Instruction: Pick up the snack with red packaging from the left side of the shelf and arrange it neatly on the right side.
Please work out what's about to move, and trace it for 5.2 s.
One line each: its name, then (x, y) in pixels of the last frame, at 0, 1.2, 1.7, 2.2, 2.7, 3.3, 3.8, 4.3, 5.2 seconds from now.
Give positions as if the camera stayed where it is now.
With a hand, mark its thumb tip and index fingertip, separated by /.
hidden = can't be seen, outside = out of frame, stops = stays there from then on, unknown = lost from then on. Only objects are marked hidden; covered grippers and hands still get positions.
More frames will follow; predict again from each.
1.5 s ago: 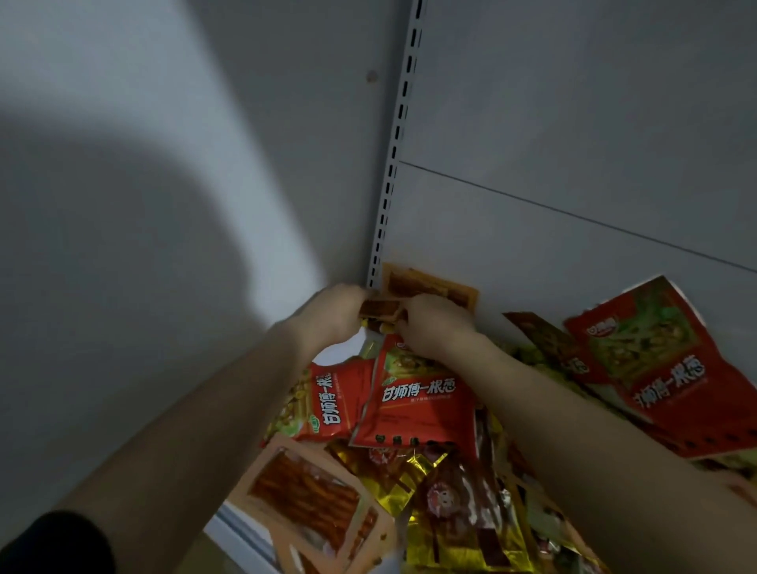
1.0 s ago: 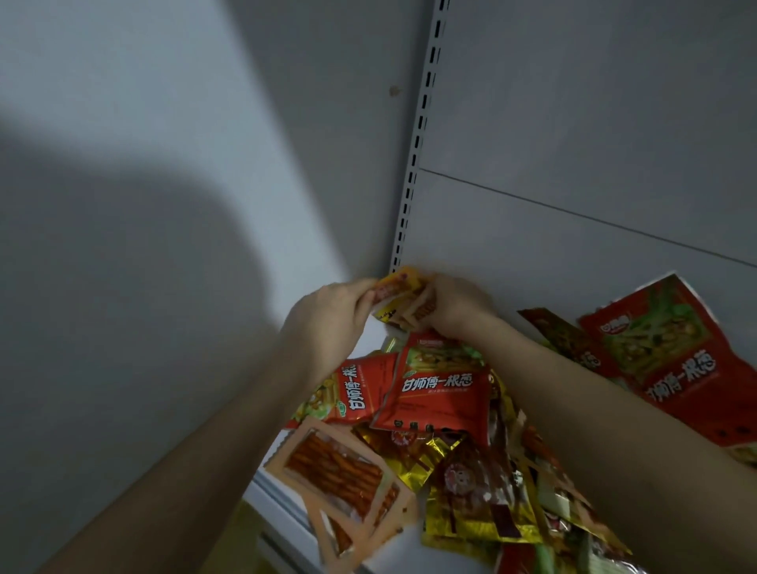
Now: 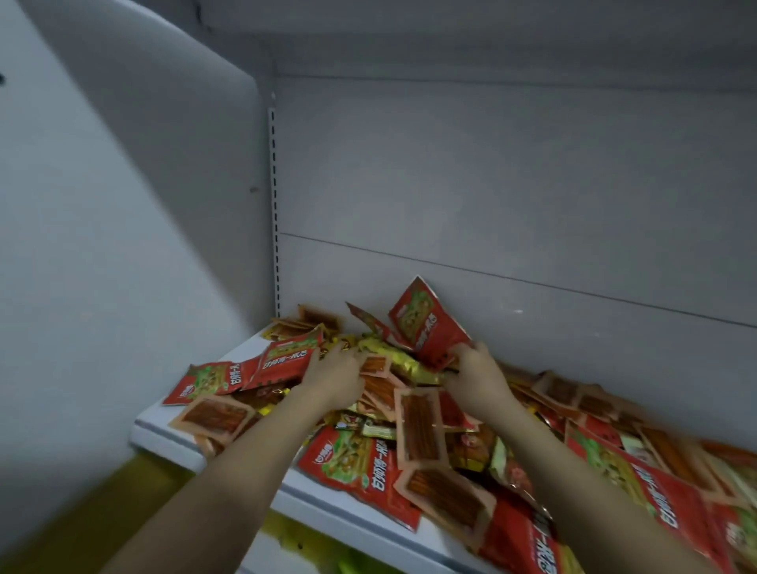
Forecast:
yellow snack bar: (396, 359) (396, 359) (396, 359) (401, 352) (462, 343) (402, 370) (399, 349) (420, 348) (420, 404)
yellow snack bar: hidden (486, 368) (486, 368) (486, 368) (486, 368) (486, 368) (462, 356) (503, 289) (484, 394)
orange-edged clear snack packet: (420, 426) (436, 458) hidden hidden hidden hidden hidden hidden hidden
left hand: (358, 374)/(366, 346) (410, 475)/(418, 439) (363, 355)/(374, 324) (356, 325)/(372, 309) (434, 338)/(416, 324) (409, 344)/(412, 348) (411, 325)/(407, 325) (435, 317)/(436, 332) (482, 390)/(443, 371)
right hand: (448, 378)/(448, 358) (461, 430)/(451, 421) (431, 368)/(426, 360) (429, 346)/(424, 333) (512, 362)/(507, 360) (510, 383)/(507, 381) (442, 359)/(441, 351) (516, 277)/(515, 264) (522, 441)/(513, 406)

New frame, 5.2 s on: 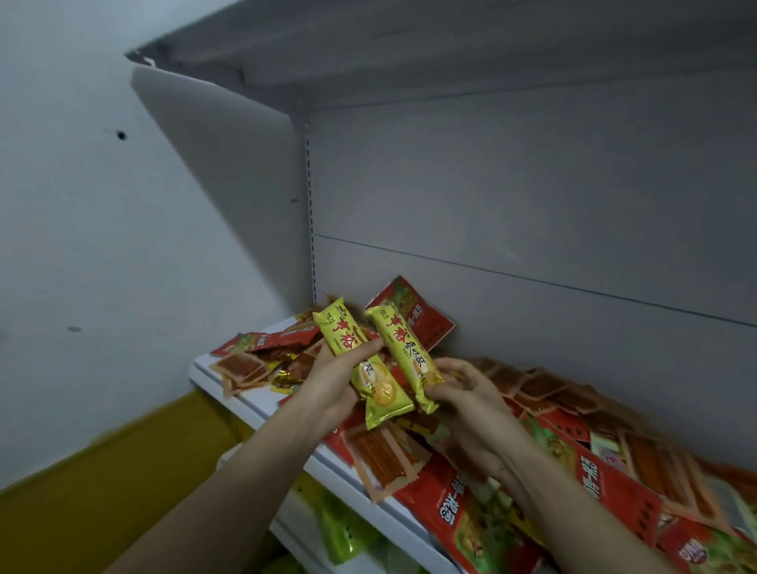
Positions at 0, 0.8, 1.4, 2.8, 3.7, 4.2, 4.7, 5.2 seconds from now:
red snack pouch: (414, 312) (402, 315) (459, 372) (459, 372) hidden hidden hidden hidden
yellow snack bar: (361, 362) (318, 327) (328, 307) (507, 460) hidden hidden hidden hidden
yellow snack bar: (405, 355) (336, 311) (340, 293) (539, 457) hidden hidden hidden hidden
yellow snack bar: hidden hidden (395, 324) (574, 455) hidden hidden hidden hidden
left hand: (387, 345)/(374, 334) (323, 300)/(334, 301) (331, 282)/(337, 285) (544, 444)/(550, 432) unknown
right hand: (419, 391)/(423, 366) (427, 325)/(452, 328) (413, 306)/(416, 298) (610, 469)/(589, 444) unknown

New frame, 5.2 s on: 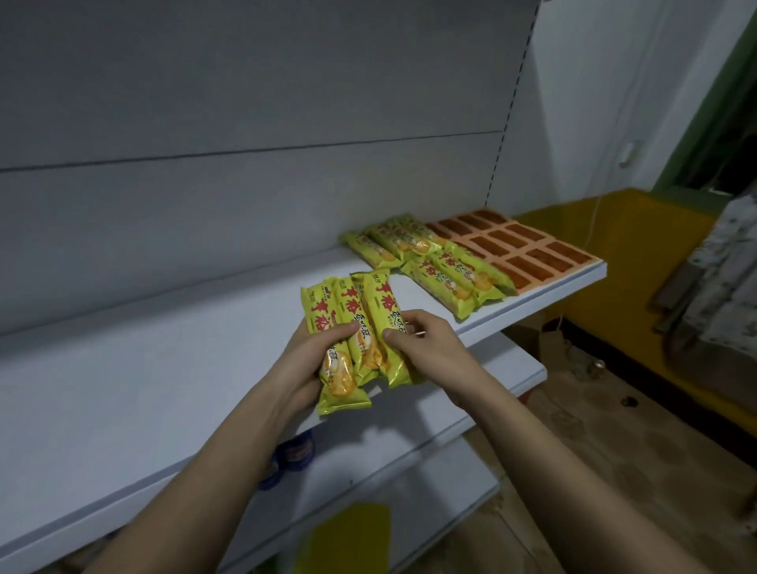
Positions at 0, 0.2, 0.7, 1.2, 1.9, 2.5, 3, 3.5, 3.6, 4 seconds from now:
yellow snack bar: (332, 347) (355, 326) (352, 320) (343, 322) (334, 309) (321, 303) (317, 302) (386, 316) (387, 315) (391, 297)
yellow snack bar: (360, 329) (381, 307) (380, 298) (374, 297) (358, 279) (346, 248) (354, 256) stops
yellow snack bar: (388, 325) (409, 304) (416, 301) (415, 295) (422, 296) stops
left hand: (363, 327)/(360, 310) (385, 304)/(379, 289) (382, 293)/(373, 283) (375, 290)/(361, 284) (341, 275)/(352, 281) (313, 268)/(290, 266) (312, 269)/(296, 269) (399, 277)/(373, 274) (402, 274)/(381, 272) (435, 293)/(415, 278)
right hand: (385, 330)/(384, 324) (404, 304)/(409, 300) (417, 302)/(412, 281) (419, 290)/(412, 282) (371, 289)/(353, 265) (363, 260)/(351, 252) (383, 243)/(379, 235) (455, 263)/(451, 248) (460, 263)/(455, 246) (465, 279)/(455, 257)

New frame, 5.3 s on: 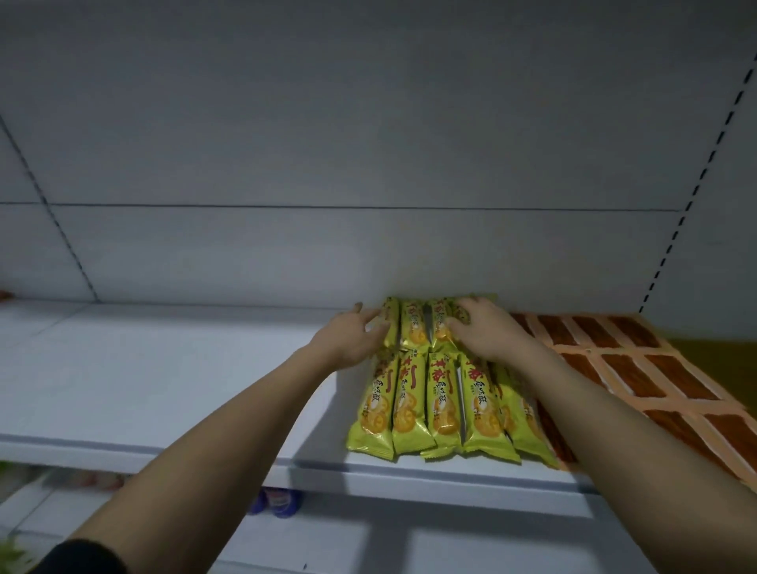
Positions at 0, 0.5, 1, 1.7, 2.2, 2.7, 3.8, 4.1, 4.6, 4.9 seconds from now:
left hand: (387, 320)/(379, 305) (32, 272)/(25, 271) outside outside outside outside outside outside outside outside
right hand: (445, 316)/(455, 298) (107, 268)/(142, 245) outside outside outside outside outside outside outside outside

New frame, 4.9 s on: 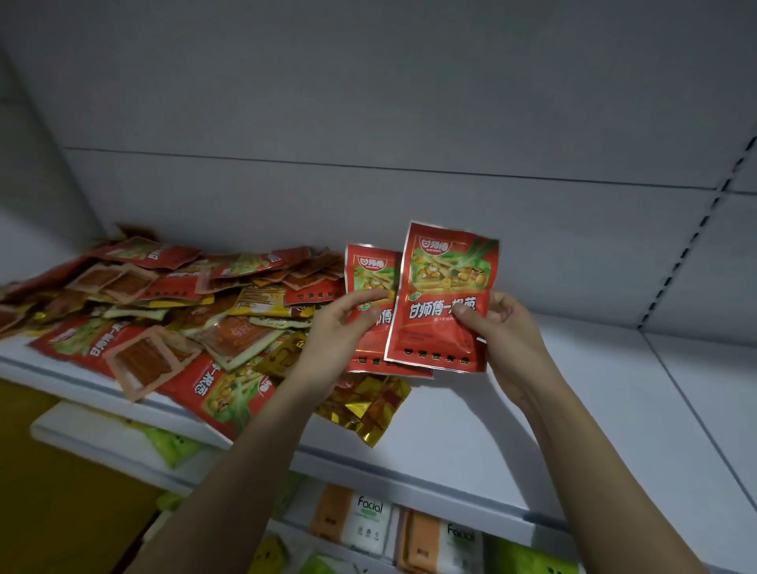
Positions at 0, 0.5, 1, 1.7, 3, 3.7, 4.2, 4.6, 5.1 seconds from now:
red snack pouch: (376, 308) (251, 294) (78, 257) (132, 234) (698, 405) outside outside outside outside
red snack pouch: (442, 298) (300, 297) (108, 265) (131, 244) outside outside outside outside outside
red snack pouch: (260, 263) (260, 264) (259, 265) (278, 222) (673, 346) outside outside outside outside
left hand: (377, 303)/(388, 290) (294, 313)/(276, 291) (109, 273)/(97, 255) (135, 249)/(132, 235) outside/(738, 378) outside outside outside outside
right hand: (453, 305)/(468, 299) (311, 302)/(330, 290) (278, 241)/(295, 248) (295, 212)/(302, 209) outside outside outside outside outside

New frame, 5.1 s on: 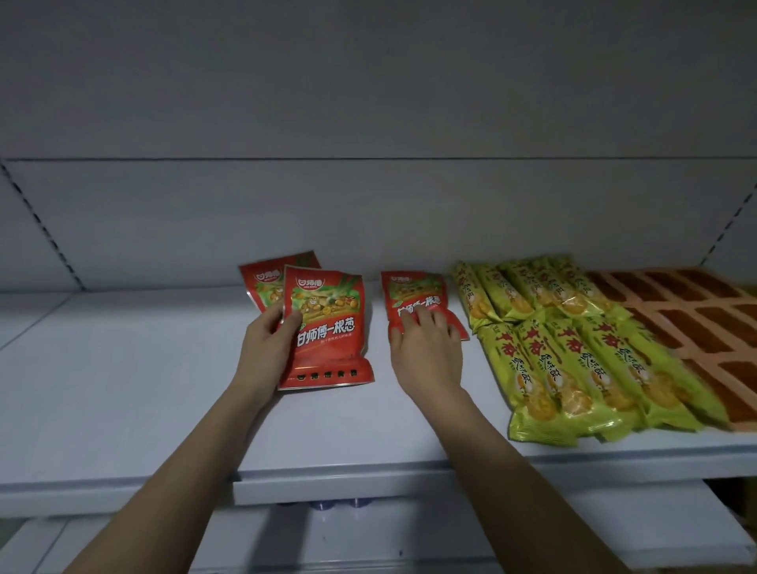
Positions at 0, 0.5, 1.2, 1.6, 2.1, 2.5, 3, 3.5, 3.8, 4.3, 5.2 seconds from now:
red snack pouch: (325, 328) (324, 320) (344, 311) (345, 308) (362, 304) (368, 300) (359, 301) (357, 307) (359, 307) (358, 309) hidden
red snack pouch: (272, 282) (265, 280) (232, 296) (267, 295) (278, 298) (313, 309) (419, 373) (437, 392) (442, 393) (453, 389) hidden
left hand: (298, 309)/(307, 310) (295, 304)/(304, 305) (238, 301)/(241, 293) (267, 294)/(273, 291) (278, 298)/(283, 296) (306, 314)/(315, 308) (371, 326)/(372, 305) (380, 339)/(378, 310) (380, 340)/(379, 315) (229, 340)/(228, 329) outside
right hand: (397, 325)/(406, 307) (365, 318)/(380, 291) (343, 350)/(342, 330) (332, 351)/(334, 318) (341, 346)/(347, 316) (371, 309)/(367, 288) (439, 364)/(437, 334) (403, 407)/(402, 362) (409, 406)/(405, 360) (251, 350)/(253, 332) outside

